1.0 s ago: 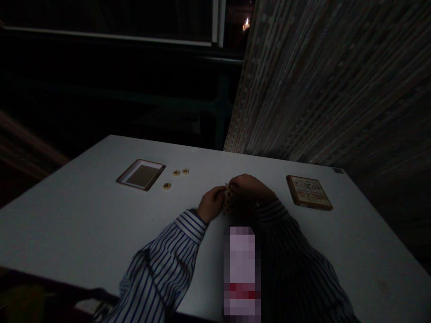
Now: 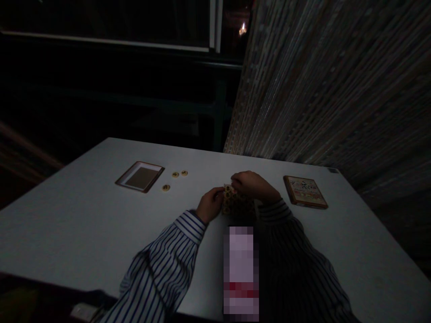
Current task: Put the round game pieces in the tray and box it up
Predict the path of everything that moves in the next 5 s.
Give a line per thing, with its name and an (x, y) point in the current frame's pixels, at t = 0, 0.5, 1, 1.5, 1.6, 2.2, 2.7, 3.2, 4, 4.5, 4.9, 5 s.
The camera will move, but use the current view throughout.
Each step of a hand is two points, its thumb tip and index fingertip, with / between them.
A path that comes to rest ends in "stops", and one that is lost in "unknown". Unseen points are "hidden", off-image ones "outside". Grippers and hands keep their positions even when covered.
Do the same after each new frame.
left hand: (224, 194)/(227, 190) (223, 196)/(226, 192) (222, 198)/(225, 194) (221, 198)/(223, 194) (220, 198)/(223, 193) (204, 190)/(205, 184) (187, 179)/(188, 172) (187, 176)/(187, 166) (187, 173)/(186, 167) (188, 173)/(187, 164) (192, 174)/(191, 163) (193, 174)/(191, 163)
right hand: (234, 183)/(232, 181) (261, 197)/(258, 192) (256, 204)/(248, 196) (254, 205)/(247, 197) (255, 205)/(250, 196) (251, 193)/(246, 192) (227, 183)/(223, 184) (208, 180)/(205, 182) (199, 184)/(200, 177) (200, 182)/(200, 173) (206, 175)/(203, 172) (207, 175)/(204, 172)

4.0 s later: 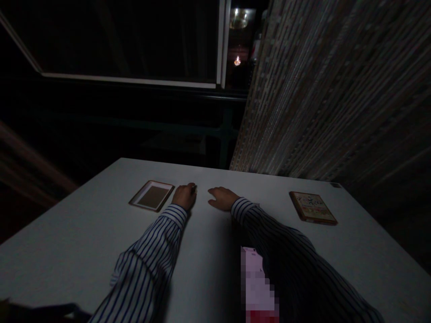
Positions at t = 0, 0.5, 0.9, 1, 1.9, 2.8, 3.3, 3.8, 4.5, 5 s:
round wooden game piece: hidden (197, 188) (200, 190) (202, 190) (223, 198) (234, 200) stops
left hand: (196, 191)/(195, 185) (197, 191)/(196, 182) (202, 192)/(201, 182) (203, 193)/(202, 182) (225, 202)/(223, 192) (236, 204)/(234, 197) (231, 205)/(232, 201) stops
right hand: (209, 202)/(208, 194) (210, 200)/(209, 191) (215, 193)/(212, 190) (216, 193)/(213, 189) (233, 196)/(228, 195) (239, 201)/(237, 200) (238, 203)/(235, 203) stops

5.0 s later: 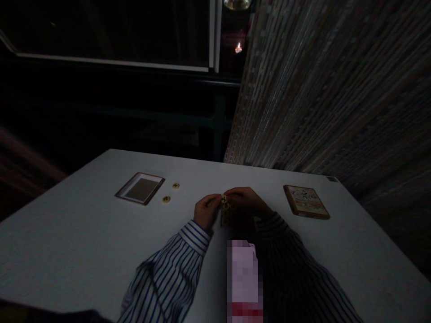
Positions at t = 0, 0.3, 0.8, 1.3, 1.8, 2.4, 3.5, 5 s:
right hand: (226, 198)/(223, 197) (227, 197)/(224, 196) (226, 199)/(224, 195) (226, 199)/(224, 195) (226, 199)/(224, 197) (226, 197)/(223, 196) (225, 203)/(222, 196) (237, 200)/(236, 198)

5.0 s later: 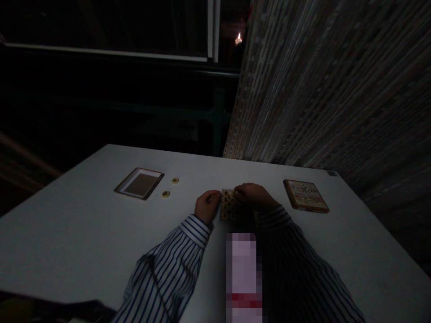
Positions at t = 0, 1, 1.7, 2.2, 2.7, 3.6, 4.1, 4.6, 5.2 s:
left hand: (220, 195)/(220, 194) (221, 195)/(220, 194) (221, 195)/(221, 195) (221, 196)/(221, 195) (221, 196)/(221, 195) (220, 196)/(220, 194) (222, 202)/(222, 199) stops
right hand: (237, 195)/(235, 192) (236, 195)/(235, 192) (236, 195)/(236, 195) (236, 195)/(235, 195) (236, 195)/(234, 195) (240, 190)/(237, 187) (256, 202)/(251, 196) (255, 208)/(245, 199) (254, 207)/(249, 198)

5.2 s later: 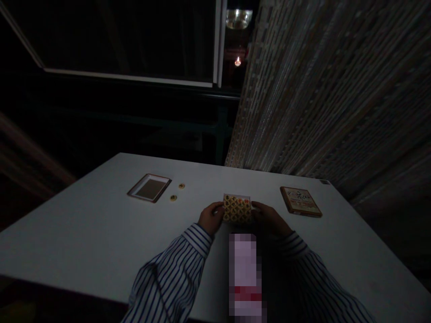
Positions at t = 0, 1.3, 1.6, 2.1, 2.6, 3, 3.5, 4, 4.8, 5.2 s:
round wooden game piece: (182, 186) (181, 186) (181, 186) (182, 187) (184, 187) (181, 182) (182, 185) (192, 190) (210, 199) (220, 197)
left hand: (224, 208)/(225, 204) (178, 189)/(180, 181) (178, 191)/(180, 182) (177, 191)/(179, 182) (177, 192)/(178, 182) (175, 190)/(178, 180) (179, 184)/(182, 183) (189, 189)/(190, 188) (209, 196)/(209, 195) (219, 194)/(219, 192)

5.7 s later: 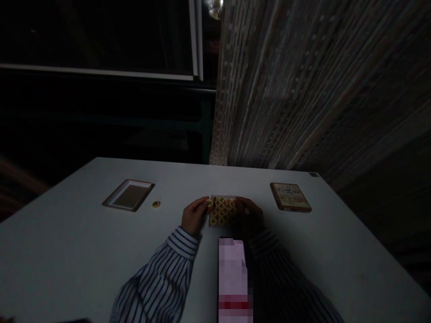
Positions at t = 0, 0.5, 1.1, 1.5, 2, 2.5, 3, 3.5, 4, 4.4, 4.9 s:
round wooden game piece: (209, 203) (216, 206) (218, 208) (219, 209) hidden hidden hidden (232, 197) (234, 194) (232, 197) (232, 198)
left hand: (208, 202)/(208, 198) (218, 211)/(216, 202) (221, 213)/(219, 205) (222, 213)/(218, 206) (221, 211)/(217, 210) (220, 208)/(218, 211) (219, 208)/(220, 208) (209, 203)/(210, 203) (212, 206)/(212, 203) stops
right hand: (239, 203)/(234, 200) (239, 206)/(234, 203) (230, 216)/(227, 210) (228, 218)/(222, 210) (227, 219)/(221, 211) (224, 218)/(222, 212) (225, 216)/(224, 207) (231, 203)/(229, 195) (232, 198)/(231, 192) (232, 202)/(230, 195) (232, 202)/(230, 197)

